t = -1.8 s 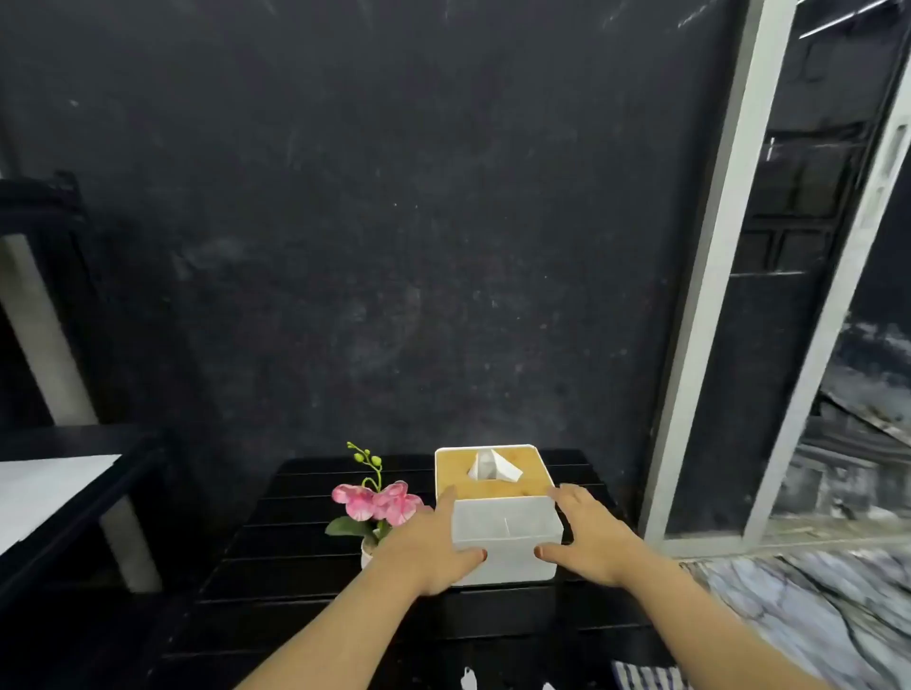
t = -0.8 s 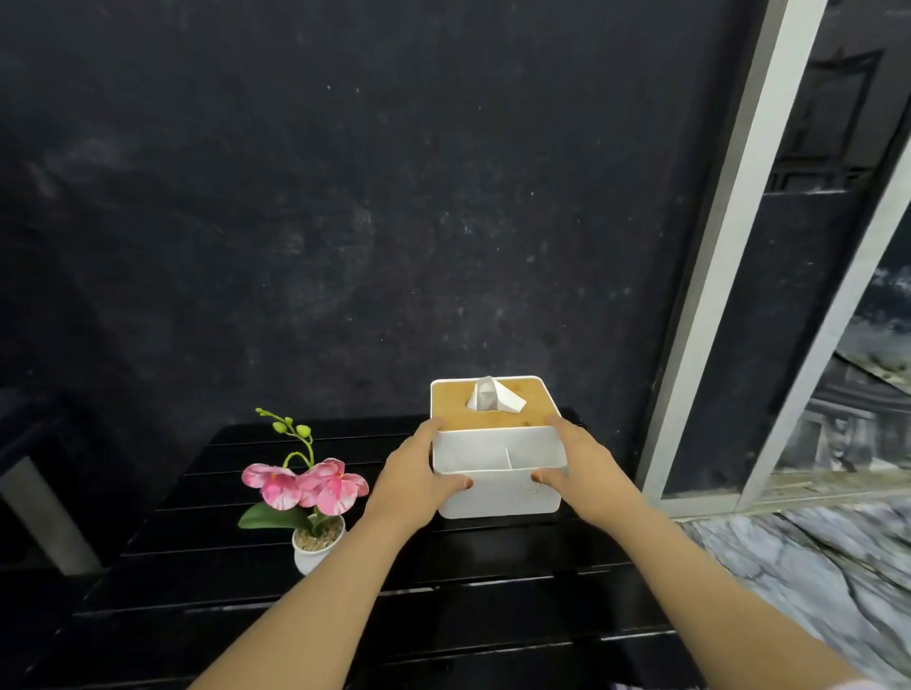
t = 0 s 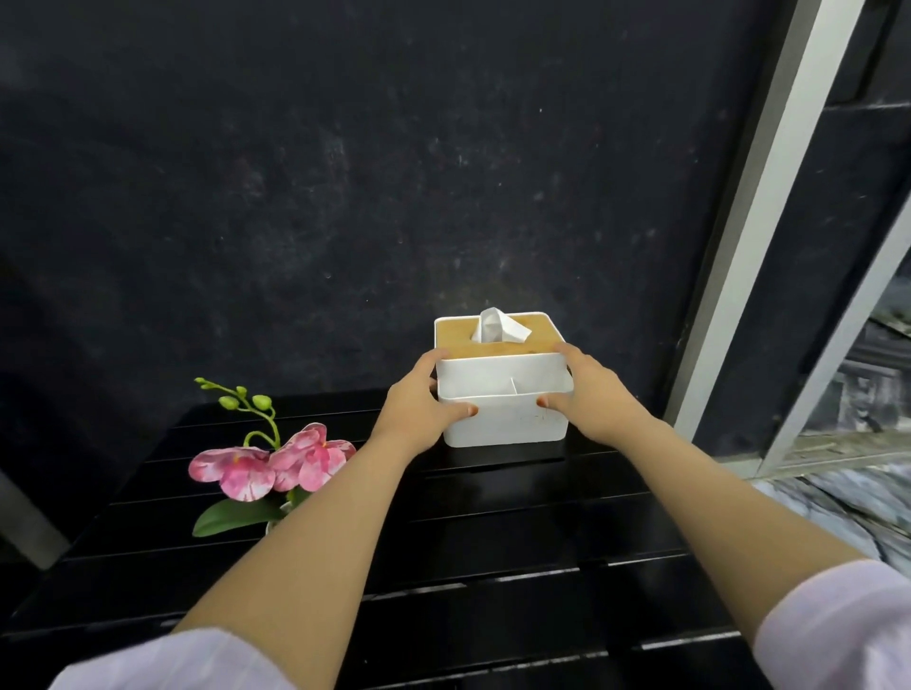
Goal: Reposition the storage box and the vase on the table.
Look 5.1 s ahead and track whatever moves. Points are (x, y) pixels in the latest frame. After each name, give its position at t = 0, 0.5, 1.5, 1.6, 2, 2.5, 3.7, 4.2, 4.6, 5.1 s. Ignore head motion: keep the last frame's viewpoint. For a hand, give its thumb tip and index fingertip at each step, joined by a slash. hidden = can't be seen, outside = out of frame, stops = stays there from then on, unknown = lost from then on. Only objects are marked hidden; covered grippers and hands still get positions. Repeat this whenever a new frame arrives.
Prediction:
small white vase with pink orchid: (276, 524) (276, 524) (276, 524) (276, 524) (276, 524) (296, 525) (381, 421) (384, 418) (387, 419) (381, 429)
left hand: (474, 404)/(448, 348) (472, 402)/(448, 345) (400, 660)/(363, 553) (398, 657)/(359, 551) (333, 561)/(278, 530) (333, 514)/(286, 502) (402, 418)/(374, 415) (406, 415)/(374, 407) (408, 427)/(368, 407) (364, 516)/(326, 461)
right hand: (535, 394)/(547, 346) (535, 410)/(548, 335) (427, 629)/(455, 537) (429, 635)/(456, 539) (433, 620)/(454, 537) (439, 648)/(451, 529) (433, 612)/(449, 512) (436, 605)/(451, 510) (436, 606)/(455, 514) (434, 603)/(459, 526)

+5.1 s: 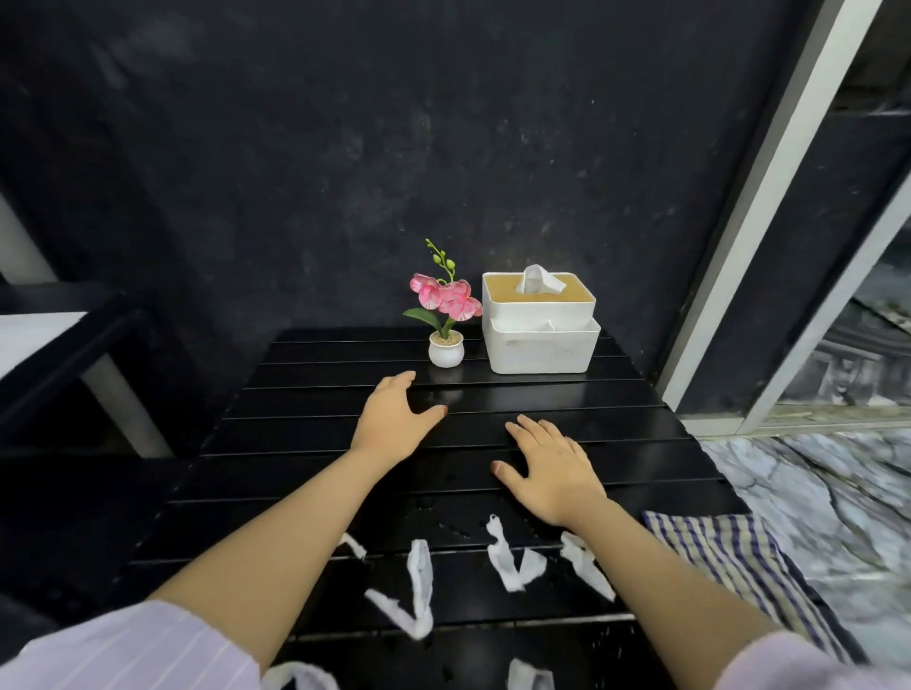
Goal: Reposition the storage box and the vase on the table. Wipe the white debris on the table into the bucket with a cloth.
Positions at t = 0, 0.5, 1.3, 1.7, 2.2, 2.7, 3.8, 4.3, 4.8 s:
blue and white checked cloth: (740, 569) (740, 569) (766, 620) (742, 627) (571, 656) (500, 665) (526, 548) (416, 574) (523, 488)
white tissue strip: (416, 605) (416, 605) (416, 605) (416, 605) (416, 605) (413, 584) (417, 599) (362, 610) (343, 620)
white tissue strip: (510, 562) (510, 562) (510, 562) (510, 562) (482, 561) (434, 580) (437, 580) (370, 606) (346, 624)
crumpled white tissue piece: (530, 676) (530, 676) (530, 676) (530, 676) (511, 671) (467, 670) (492, 651) (435, 676) (435, 674)
left hand: (443, 403)/(410, 367) (336, 492)/(317, 440) (214, 626)/(223, 563) (210, 625)/(221, 559) (211, 625)/(222, 559) (209, 623)/(221, 558) (253, 530)/(250, 480) (252, 531)/(251, 482) (260, 490)/(261, 445)
right hand: (493, 459)/(507, 418) (557, 502)/(554, 464) (688, 601)/(652, 554) (705, 605)/(677, 544) (526, 637)/(516, 559) (500, 633)/(467, 568) (504, 508)/(495, 462) (415, 534)/(382, 490) (511, 440)/(516, 406)

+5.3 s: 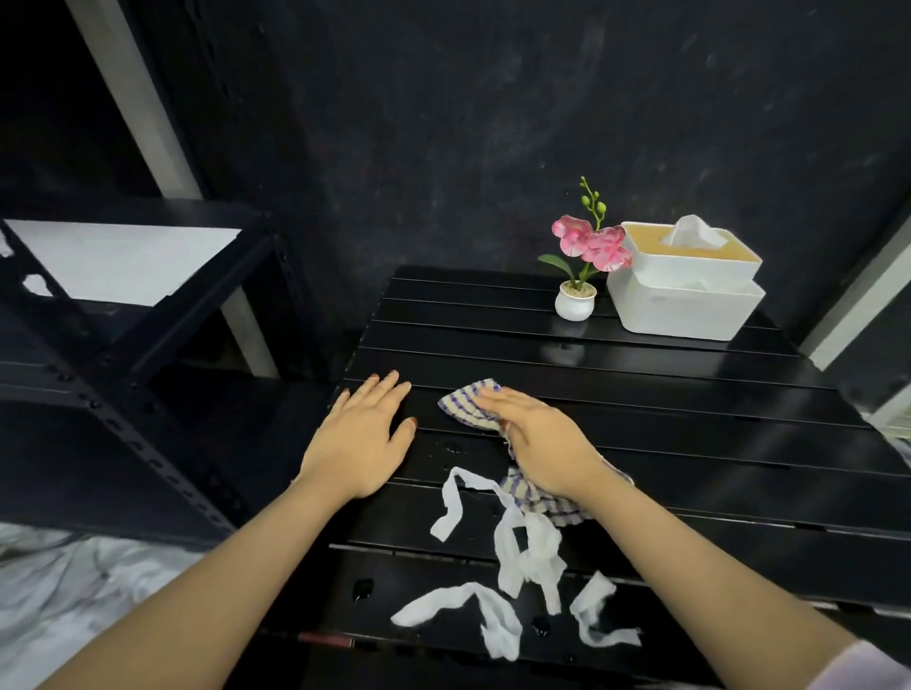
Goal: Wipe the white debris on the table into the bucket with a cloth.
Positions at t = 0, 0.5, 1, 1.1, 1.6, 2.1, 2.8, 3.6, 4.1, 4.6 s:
blue and white checked cloth: (524, 458) (501, 506) (697, 532) (759, 565) (721, 609) (550, 598) (635, 645) outside (405, 643) (549, 548)
white tissue strip: (458, 484) (459, 507) (462, 505) (462, 505) (462, 505) (456, 510) (441, 517) (441, 517) (373, 516) (362, 518)
white tissue strip: (510, 551) (503, 597) (504, 584) (504, 584) (504, 584) (478, 582) hidden hidden hidden hidden
white tissue strip: (541, 558) (551, 618) (555, 604) (555, 604) (555, 604) (495, 589) hidden hidden hidden hidden
long white tissue strip: (470, 605) (470, 605) (470, 605) (470, 605) (470, 605) (450, 633) (416, 629) (416, 629) (343, 633) (349, 636)
left hand: (411, 413)/(409, 372) (408, 412)/(405, 372) (386, 469)/(386, 418) (376, 491)/(376, 433) (365, 544)/(358, 477) (365, 543)/(356, 476) (357, 551)/(353, 483) (319, 578)/(311, 504) (316, 580)/(309, 505) (303, 582)/(299, 502)
right hand: (511, 417)/(475, 387) (489, 470)/(433, 452) (709, 458)/(657, 423) (777, 502)/(726, 452) (705, 578)/(697, 515) (557, 582)/(543, 492) (687, 611)/(634, 528) (601, 635)/(605, 547) (416, 596)/(427, 510) (562, 502)/(544, 450)

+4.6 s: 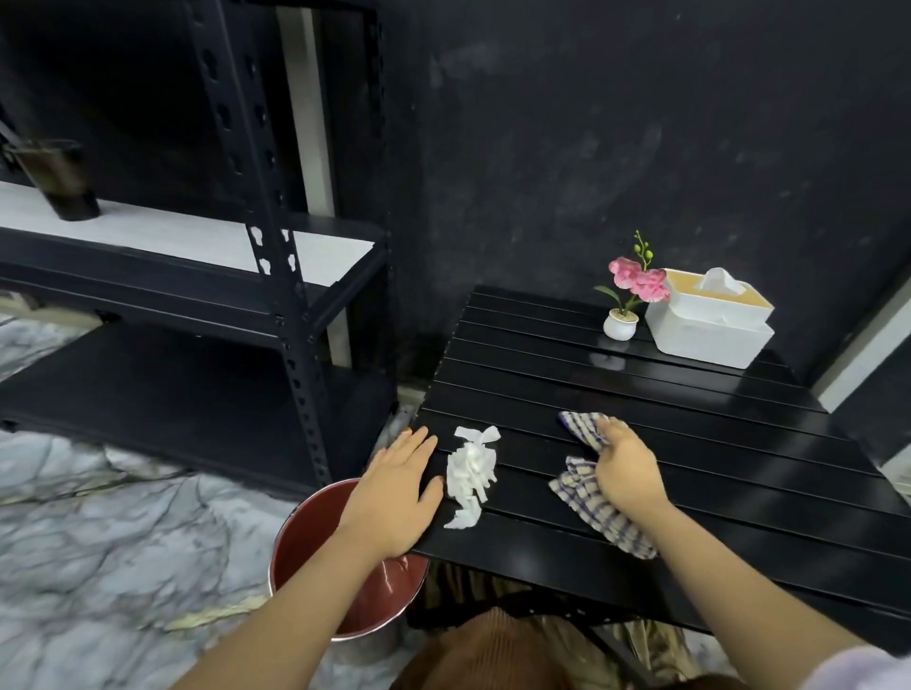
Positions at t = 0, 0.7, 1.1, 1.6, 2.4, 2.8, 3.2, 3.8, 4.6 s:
blue and white checked cloth: (598, 484) (508, 469) (510, 480) (588, 539) (525, 529) (488, 521) (399, 506) (478, 494) (534, 488)
long white tissue strip: (464, 509) (462, 514) (453, 525) (453, 522) (453, 522) (437, 518) (361, 519) hidden hidden
left hand: (439, 468)/(433, 422) (439, 467)/(435, 421) (438, 468)/(433, 424) (436, 471)/(434, 428) (426, 475)/(424, 431) (417, 467)/(413, 422) (338, 448)/(335, 407) (405, 443)/(402, 401) (486, 470)/(477, 420)
right hand: (612, 449)/(598, 418) (510, 433)/(474, 418) (512, 441)/(473, 427) (595, 488)/(576, 459) (532, 477)/(532, 442) (501, 468)/(504, 433) (415, 458)/(423, 413) (499, 442)/(491, 409) (532, 449)/(538, 419)

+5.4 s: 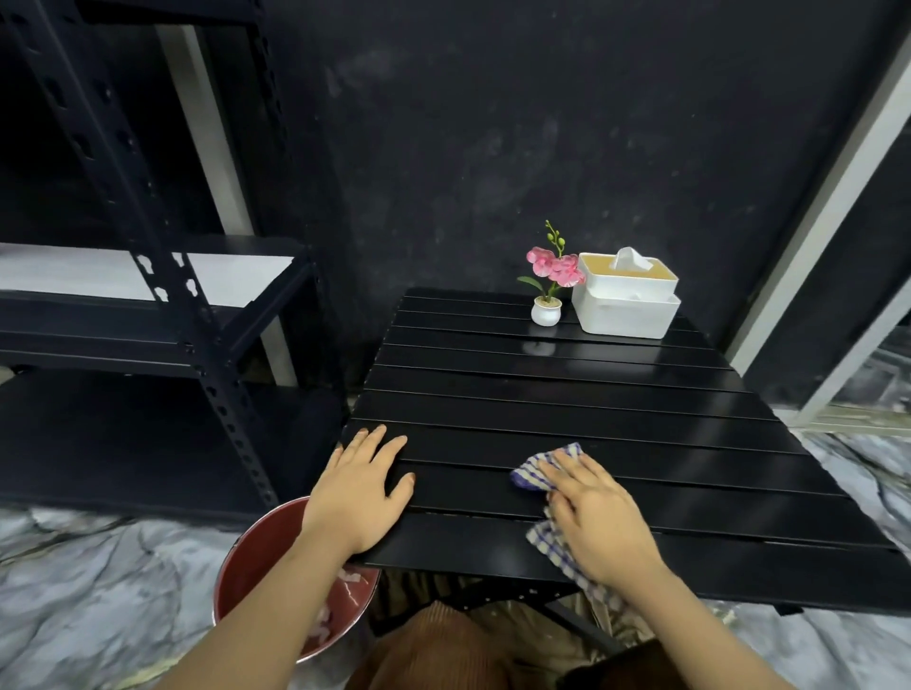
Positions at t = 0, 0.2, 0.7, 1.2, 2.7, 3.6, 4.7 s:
blue and white checked cloth: (564, 521) (596, 493) (550, 491) (726, 532) (721, 439) (658, 433) (507, 421)
left hand: (409, 467)/(403, 426) (410, 466)/(405, 425) (411, 467)/(404, 426) (411, 469)/(404, 427) (419, 415)/(411, 380) stops
right hand: (550, 485)/(538, 457) (587, 457)/(581, 435) (545, 462)/(529, 438) (716, 505)/(693, 476) (721, 421)/(715, 406) (651, 412)/(640, 396) (504, 392)/(502, 377)

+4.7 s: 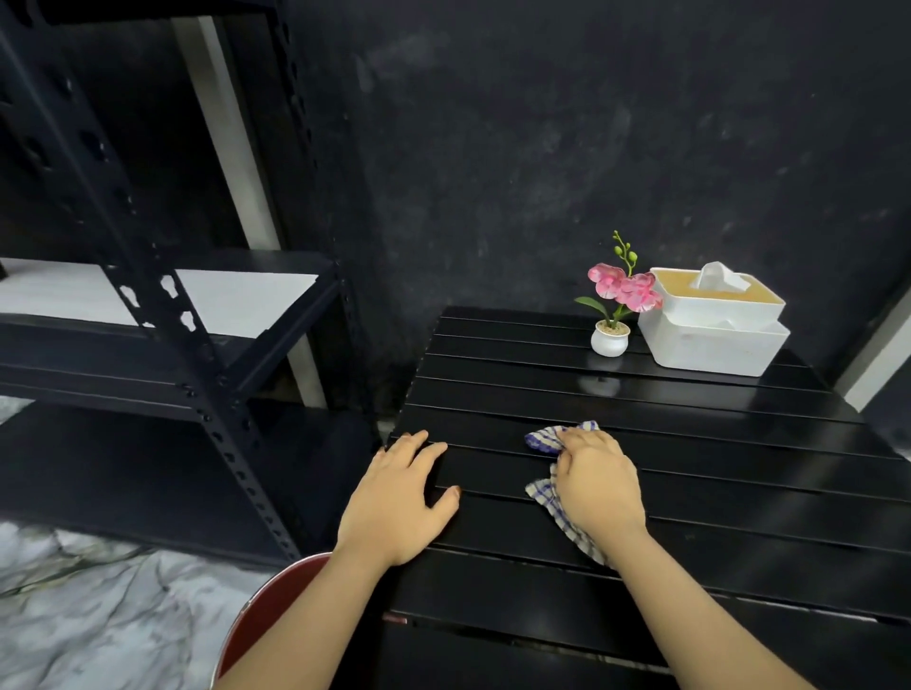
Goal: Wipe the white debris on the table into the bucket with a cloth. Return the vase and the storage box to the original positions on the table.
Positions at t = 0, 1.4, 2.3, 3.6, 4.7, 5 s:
blue and white checked cloth: (567, 488) (487, 586) (715, 615) outside outside outside
left hand: (458, 478)/(445, 429) (439, 567)/(427, 502) (437, 569)/(428, 506) (438, 573)/(431, 511) (586, 420)/(565, 380) (592, 422)/(574, 382)
right hand: (564, 450)/(560, 427) (486, 552)/(474, 507) (735, 586)/(708, 541) outside (656, 431)/(665, 390) (634, 424)/(645, 389)

